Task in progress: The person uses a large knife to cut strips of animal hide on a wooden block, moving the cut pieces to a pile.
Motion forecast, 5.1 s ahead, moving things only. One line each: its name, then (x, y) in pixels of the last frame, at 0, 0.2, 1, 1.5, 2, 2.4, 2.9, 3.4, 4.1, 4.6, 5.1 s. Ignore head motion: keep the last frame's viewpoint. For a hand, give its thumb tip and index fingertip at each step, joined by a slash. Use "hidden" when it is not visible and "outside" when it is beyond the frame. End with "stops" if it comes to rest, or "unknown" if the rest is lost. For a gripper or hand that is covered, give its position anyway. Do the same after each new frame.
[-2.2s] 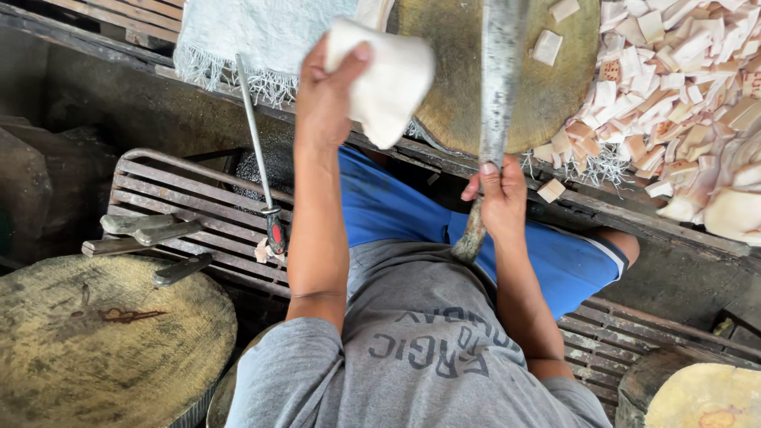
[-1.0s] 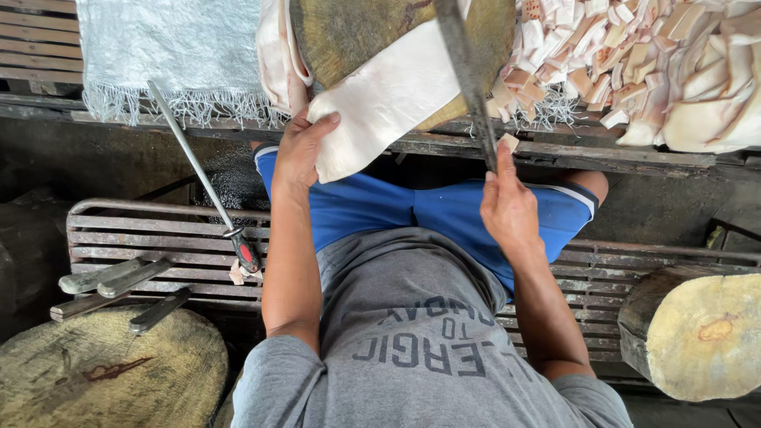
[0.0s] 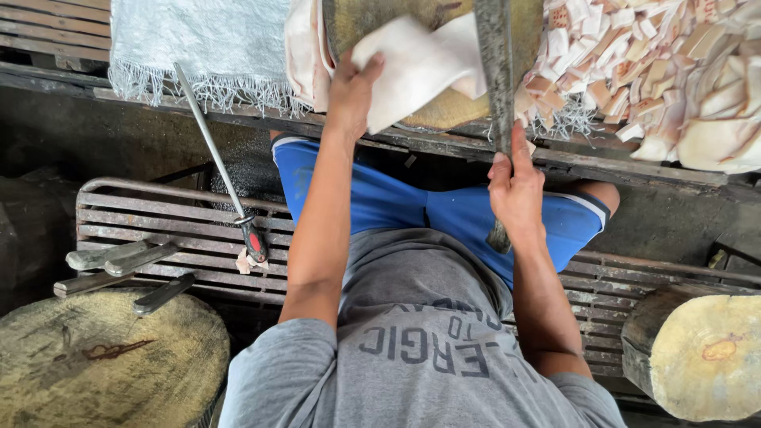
large steel knife: (499, 83) (457, 91) (532, 91) (471, 80) (471, 83) (476, 86) (493, 84) (559, 93) outside (461, 66) (414, 66)
honing steel with red and black handle: (219, 163) (219, 163) (219, 163) (219, 163) (219, 163) (219, 163) (219, 163) (219, 163) (219, 163) (219, 163) (202, 166)
pale hide strip with rounded end: (416, 69) (424, 87) (461, 73) (451, 76) (430, 90) (410, 90) (389, 92) stops
rectangular pale hide piece: hidden hidden hidden hidden hidden (525, 55) (525, 55) (507, 50) (404, 14) (386, 22) (386, 22)
left hand: (389, 55)/(381, 39) (413, 77)/(404, 65) (428, 65)/(406, 55) (404, 68)/(402, 69) (403, 68)/(403, 64) (406, 58)/(385, 35) (447, 81)/(424, 29) (490, 35)/(479, 15) outside (273, 119)/(236, 103) (244, 215)/(239, 222)
right hand: (501, 155)/(518, 116) (476, 177)/(491, 143) (524, 180)/(551, 140) (491, 176)/(507, 134) (503, 183)/(516, 138) (495, 182)/(505, 138) (486, 163)/(488, 137) (526, 176)/(533, 152) (589, 51)/(609, 5) (468, 157)/(468, 126) (424, 177)/(414, 167)

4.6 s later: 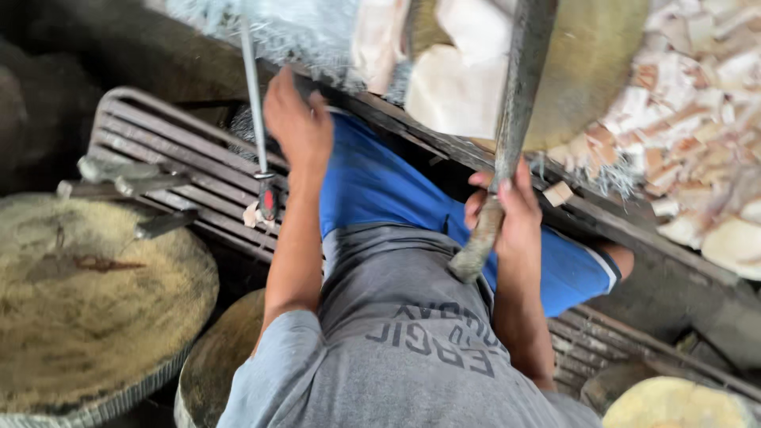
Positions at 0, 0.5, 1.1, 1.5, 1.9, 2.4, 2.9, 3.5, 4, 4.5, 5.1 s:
large steel knife: (520, 95) (473, 84) (457, 32) (408, 115) (587, 107) (599, 153) (491, 170) (735, 182) (431, 139) (731, 212) (406, 170)
honing steel with red and black handle: (256, 113) (236, 127) (322, 140) (381, 80) (461, 166) (493, 185) (531, 106) (522, 175) (525, 119) (574, 181) (548, 133)
left hand: (317, 98)/(285, 75) (261, 184)/(254, 190) (313, 201)/(314, 195) (370, 159)/(355, 172) (394, 226)/(393, 224) (411, 232)/(407, 228) (455, 176)/(450, 172) (415, 232)/(414, 226) (439, 183)/(423, 186) (436, 227)/(437, 220) (432, 207)/(424, 211)
right hand: (503, 185)/(510, 154) (453, 194)/(446, 182) (424, 139)/(414, 130) (449, 210)/(451, 209) (582, 197)/(592, 198) (579, 222)/(584, 219) (494, 233)/(496, 229) (625, 233)/(623, 230) (487, 229)/(494, 220) (633, 235)/(629, 231) (504, 210)/(515, 191)

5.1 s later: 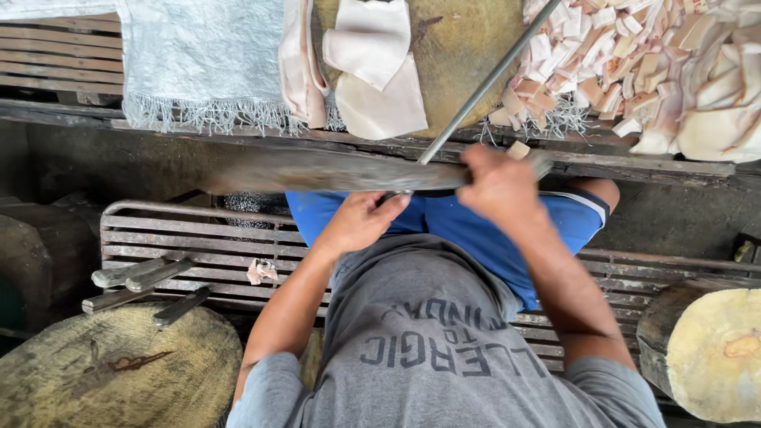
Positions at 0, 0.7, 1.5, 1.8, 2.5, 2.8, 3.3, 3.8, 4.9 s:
large steel knife: (375, 174) (462, 101) (509, 68) (577, 44) (484, 52) (455, 43) (321, 50) (466, 45) (483, 59)
honing steel with red and black handle: (479, 95) (519, 96) (347, 63) (458, 104) (343, 72) (309, 46) (314, 54) (267, 65) (267, 65)
rectangular pale hide piece: (370, 42) (370, 42) (370, 42) (370, 42) (370, 42) (370, 42) (370, 42) (363, 34) (454, 72)
left hand: (400, 200)/(396, 206) (430, 184)/(421, 181) (338, 135)/(336, 150) (382, 171)/(387, 173) (312, 149)/(312, 157) (292, 115)/(293, 127) (300, 93)/(286, 100) (351, 49)/(329, 49) (439, 75)/(427, 65)
right hand: (479, 182)/(484, 161) (477, 212)/(475, 206) (497, 178)/(492, 173) (509, 137)/(504, 135) (519, 123)/(527, 119) (453, 162)/(447, 158) (350, 135)/(343, 126) (447, 142)/(443, 140) (502, 173)/(515, 131)

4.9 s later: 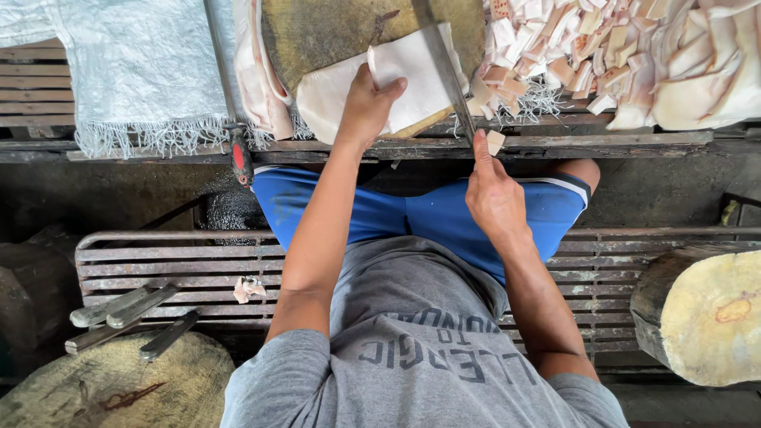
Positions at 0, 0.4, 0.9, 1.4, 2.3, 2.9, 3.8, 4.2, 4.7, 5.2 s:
large steel knife: (442, 62) (504, 63) (460, 74) (438, 71) (482, 81) (425, 75) (448, 70) (458, 72) (421, 90) (405, 59)
rectangular pale hide piece: (416, 76) (415, 76) (409, 96) (413, 81) (412, 70) (401, 74) (409, 71) (408, 67) (402, 99) (414, 102)
left hand: (401, 82)/(388, 73) (395, 89)/(382, 84) (393, 85)/(385, 67) (397, 84)/(385, 85) (408, 56)/(416, 39) (379, 67)/(363, 33) (393, 54)/(382, 27) (378, 54)/(371, 33) (386, 62)/(379, 41) (410, 100)/(412, 94)
right hand: (477, 174)/(484, 131) (517, 167)/(545, 128) (490, 169)/(497, 125) (472, 172)/(478, 128) (494, 179)/(510, 141) (465, 164)/(465, 121) (473, 156)/(478, 110) (482, 160)/(494, 117) (462, 175)/(468, 133) (439, 133)/(444, 79)

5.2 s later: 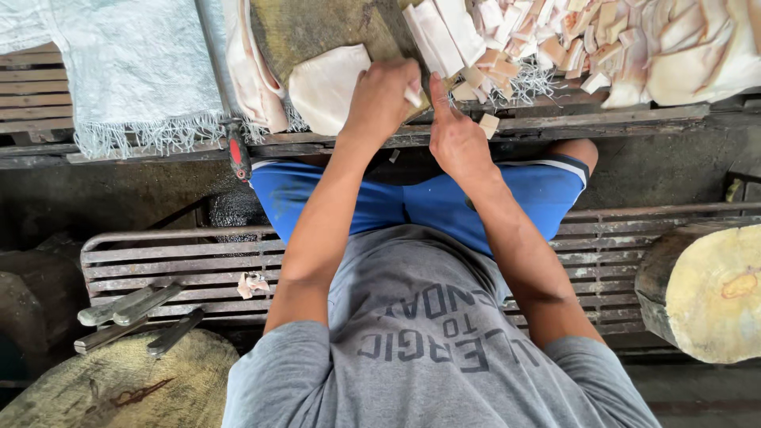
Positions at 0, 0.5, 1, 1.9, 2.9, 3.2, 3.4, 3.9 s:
large steel knife: (398, 48) (493, 63) (475, 68) (478, 59) (480, 54) (475, 57) (476, 56) (480, 64)
pale hide strip with rounded end: (329, 87) (329, 87) (329, 87) (329, 87) (329, 87) (329, 87) (329, 87) (365, 113)
rectangular pale hide piece: (409, 90) (394, 86) (385, 65) hidden hidden hidden hidden hidden
folded pale hide piece: hidden hidden hidden hidden (374, 10) (309, 6) (292, 26) (292, 26)
left hand: (406, 90)/(407, 83) (380, 86)/(381, 80) (398, 71)/(396, 38) (405, 68)/(442, 33) (367, 43)/outside (324, 37)/outside (335, 94)/(272, 63) (365, 98)/(360, 94)
right hand: (435, 121)/(439, 66) (494, 139)/(513, 94) (496, 160)/(509, 116) (477, 139)/(494, 102) (476, 154)/(492, 116) stops

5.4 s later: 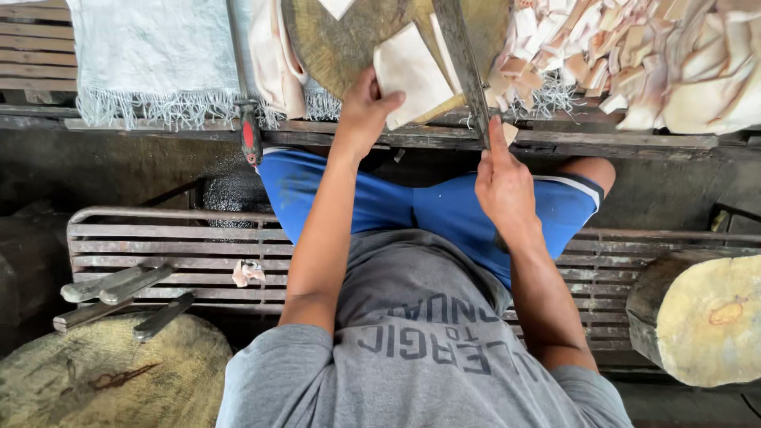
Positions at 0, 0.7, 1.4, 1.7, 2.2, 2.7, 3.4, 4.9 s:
large steel knife: (464, 65) (420, 78) (417, 89) (440, 82) (456, 77) (456, 84) (399, 83) (444, 80)
pale hide strip with rounded end: (413, 75) (403, 80) (394, 98) (386, 89) (380, 83) (373, 86) (374, 90) (375, 73)
left hand: (399, 95)/(391, 70) (390, 102)/(370, 71) (383, 104)/(375, 75) (378, 93)/(381, 63) (364, 63)/(353, 32) (371, 65)/(374, 27) (361, 60)/(351, 61) (389, 75)/(386, 63)
right hand: (485, 160)/(497, 117) (463, 176)/(467, 133) (468, 187)/(470, 142) (473, 177)/(481, 131) (475, 157)/(486, 113) (475, 173)/(486, 134) (439, 172)/(441, 131) (472, 179)/(482, 138)

